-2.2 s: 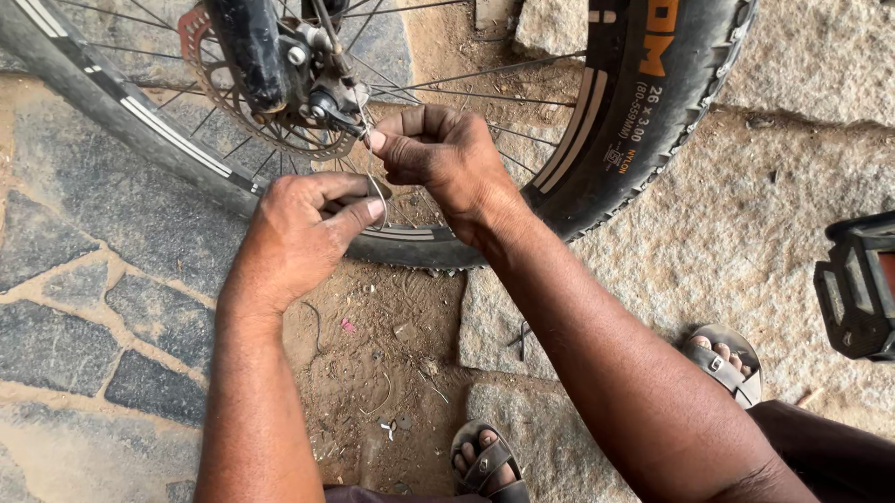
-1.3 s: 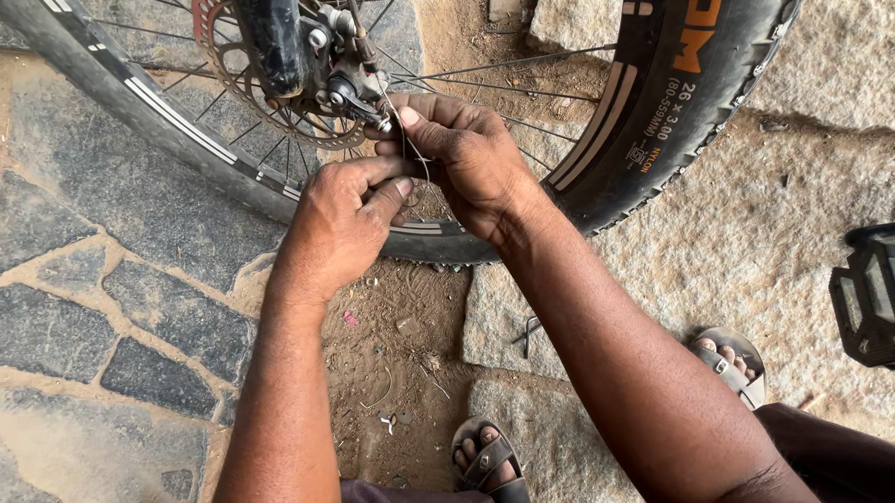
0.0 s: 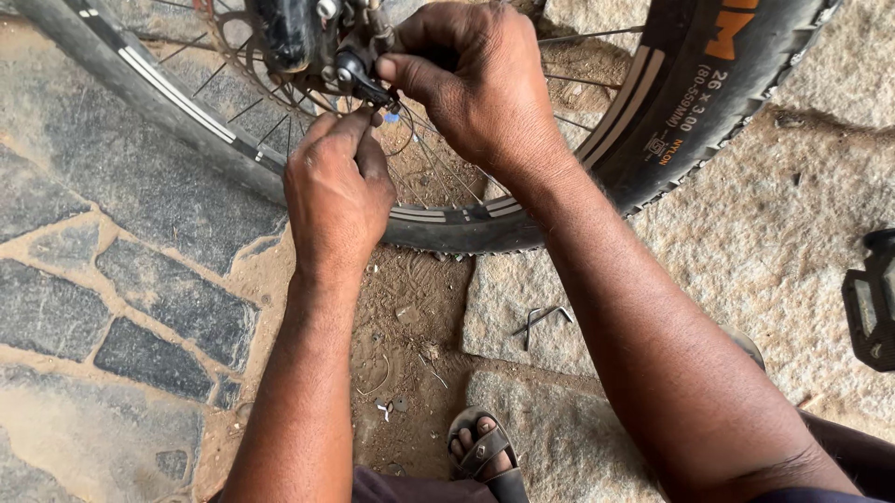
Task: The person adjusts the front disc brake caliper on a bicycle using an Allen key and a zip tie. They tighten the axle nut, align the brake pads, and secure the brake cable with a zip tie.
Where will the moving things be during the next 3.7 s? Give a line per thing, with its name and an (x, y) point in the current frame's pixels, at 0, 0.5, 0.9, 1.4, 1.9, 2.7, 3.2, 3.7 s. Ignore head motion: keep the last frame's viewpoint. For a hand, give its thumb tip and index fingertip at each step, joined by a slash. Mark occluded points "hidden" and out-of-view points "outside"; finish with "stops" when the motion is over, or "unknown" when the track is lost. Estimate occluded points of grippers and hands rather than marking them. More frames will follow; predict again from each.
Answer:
thin steel brake cable: (410, 133) (391, 133) (391, 133) (391, 133) (403, 142) (389, 141) (411, 141) (404, 134)
black brake caliper arm with pinch bolt: (369, 84) (365, 82) (364, 81) (362, 84) (358, 85) (348, 88) (352, 88) (358, 84)
left hand: (365, 139)/(370, 116) (349, 137)/(360, 113) (350, 136)/(362, 120) (336, 140)/(353, 125) (370, 127)/(371, 106) (368, 122)/(371, 109) (377, 122)/(381, 122) (370, 118)/(369, 112)
right hand: (385, 66)/(404, 58) (386, 66)/(417, 68) (387, 66)/(406, 65) (391, 64)/(402, 67) (394, 51)/(401, 63) (390, 116)/(388, 96) (400, 69)/(400, 47) (394, 66)/(402, 59)

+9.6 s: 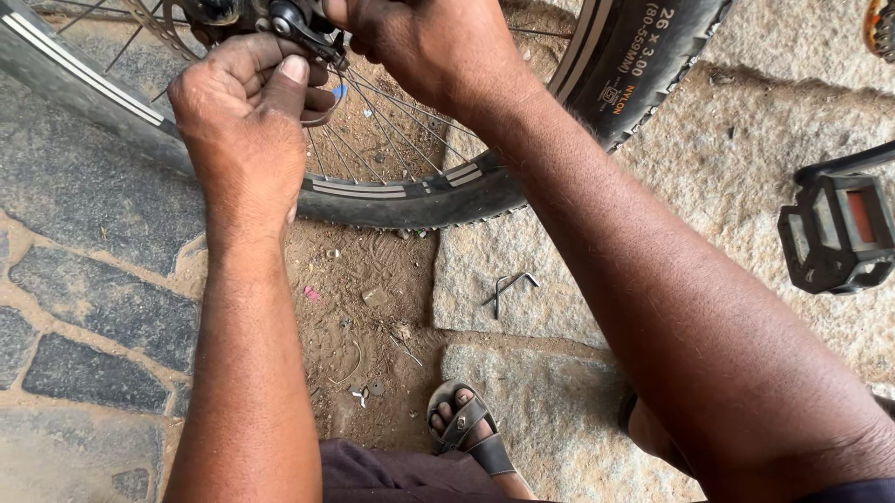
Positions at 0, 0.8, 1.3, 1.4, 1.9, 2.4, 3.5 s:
thin steel brake cable: (337, 101) (334, 109) (335, 114) (337, 115) (324, 77) (330, 74) (326, 81)
left hand: (296, 60)/(309, 53) (307, 64)/(323, 61) (313, 67)/(329, 63) (316, 72)/(333, 67) (299, 67)/(296, 50) (307, 74)/(313, 58) (305, 81)/(311, 64)
right hand: outside/(355, 16) (342, 72)/(344, 44) (339, 79)/(345, 43) (339, 79)/(351, 51) (342, 72)/(346, 90) (345, 53)/(354, 89) (333, 77)/(350, 77)

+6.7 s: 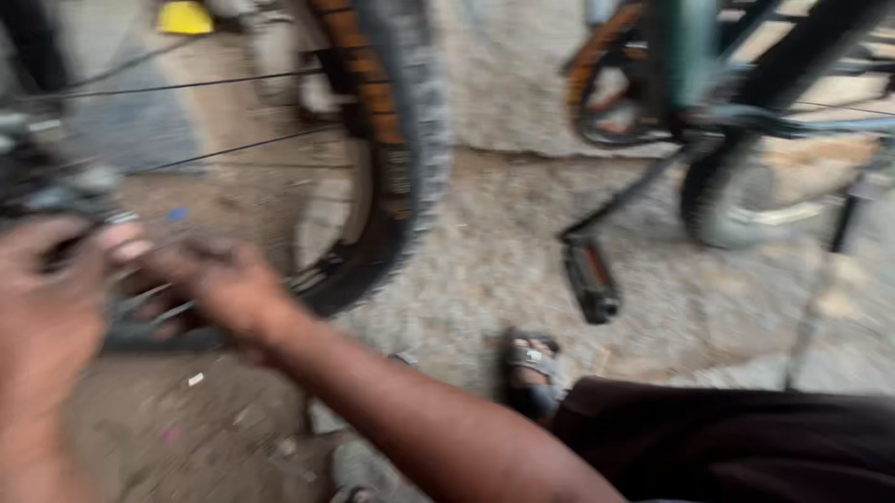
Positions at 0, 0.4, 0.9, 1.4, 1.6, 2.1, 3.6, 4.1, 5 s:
thin steel brake cable: hidden (150, 269) (120, 276) hidden hidden hidden (111, 281) (129, 251) (122, 231)
black brake caliper arm with pinch bolt: hidden (76, 208) (72, 216) (68, 220) (67, 229) (77, 219) (83, 217) stops
left hand: (90, 249)/(87, 239) (114, 235)/(84, 241) (108, 253)/(101, 249) (110, 235)/(96, 239) (104, 239)/(103, 251) (86, 244)/(86, 247) (59, 249)/(86, 236) (63, 260)/(89, 237) (67, 258)/(92, 234)
right hand: (129, 250)/(127, 255) (171, 297)/(169, 318) (97, 314)/(82, 328) (72, 313)/(68, 329) (66, 325)/(76, 328) (145, 254)/(155, 241) (147, 233)/(146, 234) (158, 218)/(138, 231) (138, 217)/(133, 261)

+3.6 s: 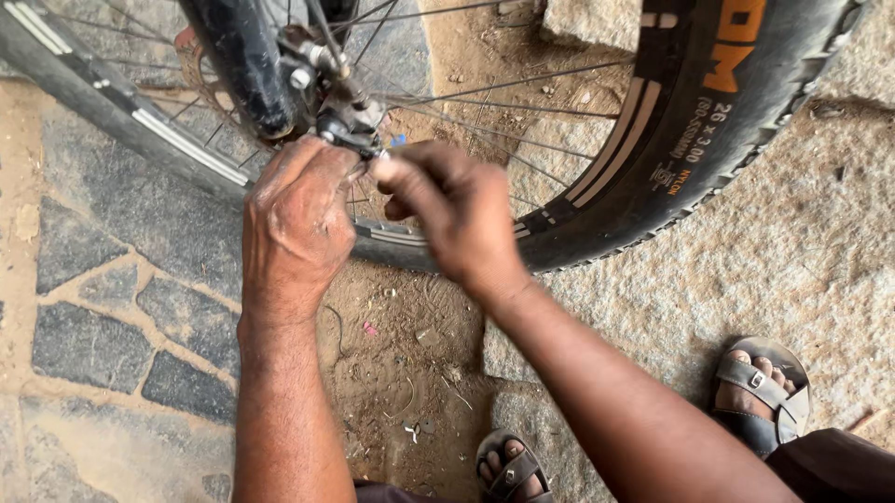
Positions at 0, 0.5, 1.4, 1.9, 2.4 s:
thin steel brake cable: (364, 203) (379, 176) (377, 158) (386, 161) (394, 164)
left hand: (332, 167)/(351, 158) (333, 177)/(353, 159) (336, 175)/(354, 156) (346, 170)/(360, 157) (352, 173)/(357, 159)
right hand: (395, 163)/(393, 162) (405, 148)/(388, 159) (392, 146)/(381, 188) (373, 157)/(391, 154) (404, 157)/(414, 163)

